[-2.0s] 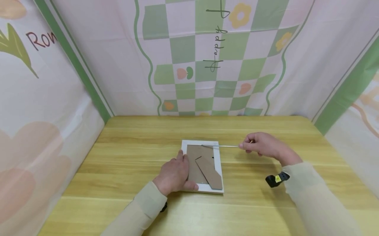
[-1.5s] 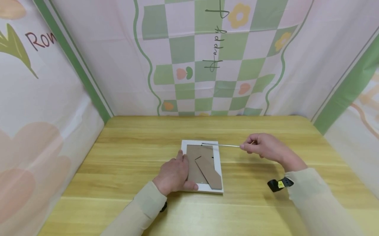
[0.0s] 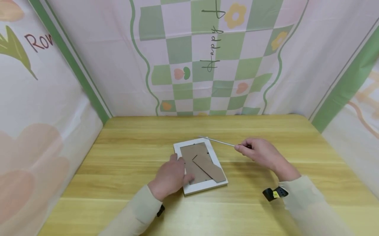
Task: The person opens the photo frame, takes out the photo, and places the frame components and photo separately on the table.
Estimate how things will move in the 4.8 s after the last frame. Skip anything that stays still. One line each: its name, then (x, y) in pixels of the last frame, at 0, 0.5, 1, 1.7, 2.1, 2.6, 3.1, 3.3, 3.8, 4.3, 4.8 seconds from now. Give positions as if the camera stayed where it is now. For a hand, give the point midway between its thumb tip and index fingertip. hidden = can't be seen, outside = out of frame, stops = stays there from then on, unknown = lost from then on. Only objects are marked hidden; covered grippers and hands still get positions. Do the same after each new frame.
left hand: (194, 168) (188, 160) (187, 169) (187, 174) (184, 174) (186, 176) (190, 175) (192, 173) (193, 167) (192, 172) (193, 175)

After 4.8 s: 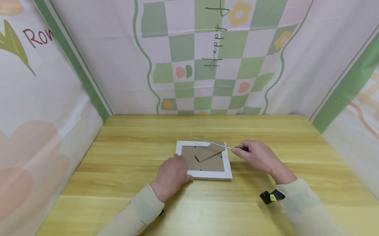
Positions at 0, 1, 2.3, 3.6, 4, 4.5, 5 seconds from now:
left hand: (194, 174) (195, 165) (194, 170) (194, 168) stops

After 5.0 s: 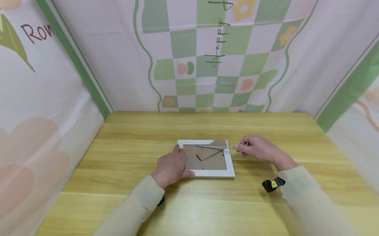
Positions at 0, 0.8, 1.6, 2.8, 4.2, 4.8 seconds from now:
right hand: (246, 149) (245, 154) (243, 153) (245, 144) (243, 142) (242, 140)

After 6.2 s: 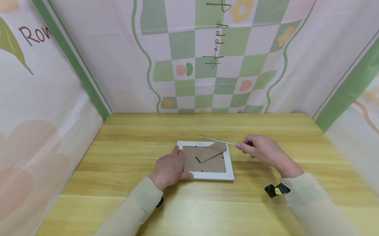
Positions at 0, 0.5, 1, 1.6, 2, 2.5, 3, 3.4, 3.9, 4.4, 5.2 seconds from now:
white photo frame: (204, 160) (204, 160) (203, 161) (202, 161) (202, 161) (201, 161) (199, 161) (198, 160) (196, 160) stops
left hand: (195, 166) (194, 167) (194, 171) (192, 174) (193, 162) (193, 163) (192, 167) (189, 172) (187, 179) (189, 183) (190, 170)

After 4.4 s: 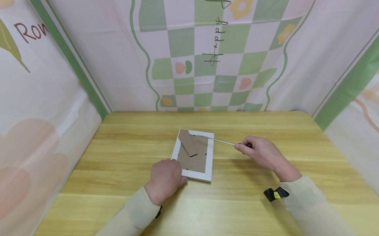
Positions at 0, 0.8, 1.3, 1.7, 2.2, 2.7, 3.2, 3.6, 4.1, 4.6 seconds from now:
white photo frame: (193, 154) (194, 156) (194, 156) (195, 159) stops
black-handled screwdriver: (229, 144) (229, 144) (228, 145) (227, 146) (225, 147) (223, 147) stops
left hand: (188, 181) (189, 169) (191, 164) stops
right hand: (245, 149) (245, 149) (242, 148) (241, 150) (239, 151) (238, 151) (238, 152) stops

